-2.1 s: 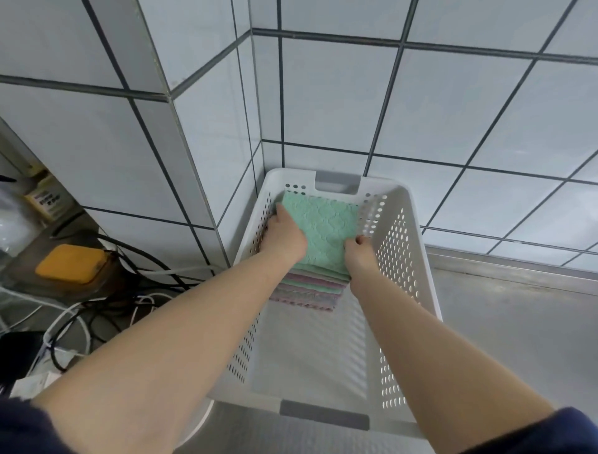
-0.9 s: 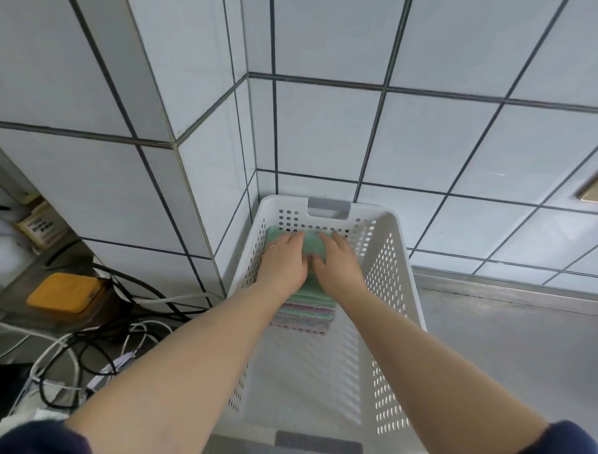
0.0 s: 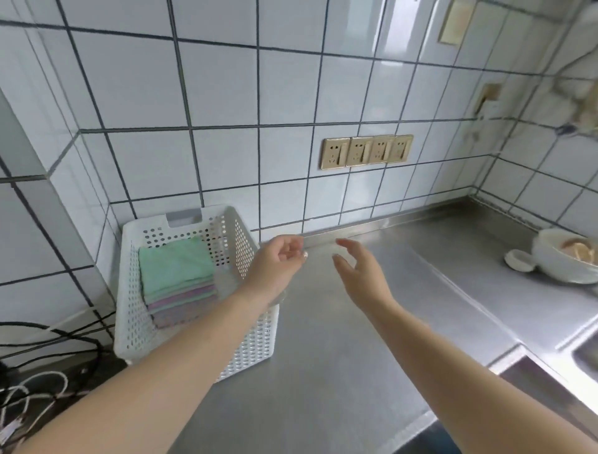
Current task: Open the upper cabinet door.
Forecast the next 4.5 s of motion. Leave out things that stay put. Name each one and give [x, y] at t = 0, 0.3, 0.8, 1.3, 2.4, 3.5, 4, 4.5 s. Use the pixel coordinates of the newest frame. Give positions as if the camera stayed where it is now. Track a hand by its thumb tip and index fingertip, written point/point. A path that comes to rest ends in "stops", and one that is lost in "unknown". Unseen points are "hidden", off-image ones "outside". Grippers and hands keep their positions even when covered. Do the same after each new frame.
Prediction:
left hand: [305, 254]/[304, 242] [402, 291]/[403, 275] outside unknown
right hand: [336, 254]/[336, 237] [447, 303]/[447, 280] outside unknown

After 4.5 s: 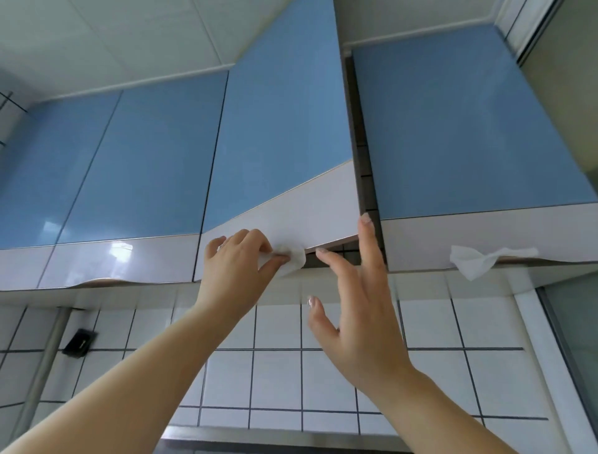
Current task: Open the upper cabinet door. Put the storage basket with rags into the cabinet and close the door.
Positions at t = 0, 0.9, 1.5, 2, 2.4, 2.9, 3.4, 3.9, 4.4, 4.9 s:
blue cabinet door: [285, 145] [109, 114] [93, 119] [127, 118] stops
left hand: [281, 249]/[265, 250] [86, 236]/[89, 236] [79, 236]/[81, 236] [63, 275]/[38, 242] [51, 320]/outside unknown
right hand: [312, 294]/[315, 252] [53, 301]/[60, 291] [53, 302]/[48, 289] [66, 320]/[60, 287] [97, 362]/[107, 290] unknown

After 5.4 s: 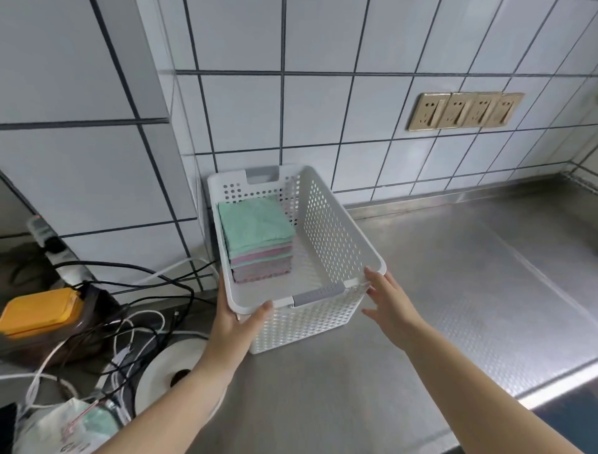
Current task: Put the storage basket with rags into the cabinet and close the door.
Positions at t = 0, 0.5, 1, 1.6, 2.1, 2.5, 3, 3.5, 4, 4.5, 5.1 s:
stack of folded rags, green on top: [257, 235] [268, 248] [282, 322] hidden hidden hidden hidden hidden hidden hidden hidden
white perforated storage basket: [290, 257] [303, 273] [341, 361] hidden hidden hidden hidden hidden hidden hidden hidden
left hand: [279, 306]/[252, 264] [275, 329]/[261, 279] outside/[236, 385] unknown
right hand: [362, 271]/[358, 262] [379, 295]/[378, 271] outside/[462, 429] unknown

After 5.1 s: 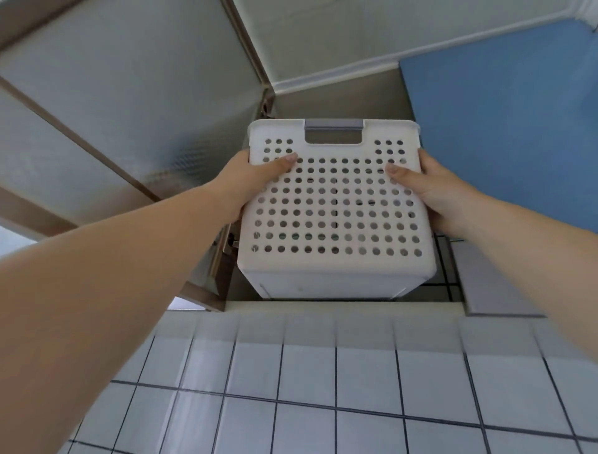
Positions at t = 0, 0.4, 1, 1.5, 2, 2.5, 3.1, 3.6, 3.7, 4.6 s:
white perforated storage basket: [335, 208] [319, 233] [315, 246] [307, 247] [306, 247] [300, 237] [300, 237] [300, 237] [300, 237] hidden
blue cabinet door: [131, 122] [131, 122] [131, 122] [131, 122] [131, 122] [131, 122] [121, 106] [192, 135] [240, 138] [321, 178]
left hand: [297, 157]/[291, 162] [285, 198]/[267, 191] [291, 250]/[285, 227] [293, 267]/[286, 241] [295, 268]/[288, 243] [231, 302]/[240, 313] [109, 277]/[74, 267] [198, 280]/[141, 254] [240, 290]/[188, 249] [362, 365]/[351, 287]
right hand: [385, 168]/[387, 153] [361, 201]/[367, 192] [351, 247]/[371, 223] [322, 284]/[324, 248] [326, 280]/[324, 249] [282, 322]/[267, 276] [196, 353]/[190, 290] [257, 397]/[229, 315] [277, 405]/[242, 320] [390, 392]/[375, 311]

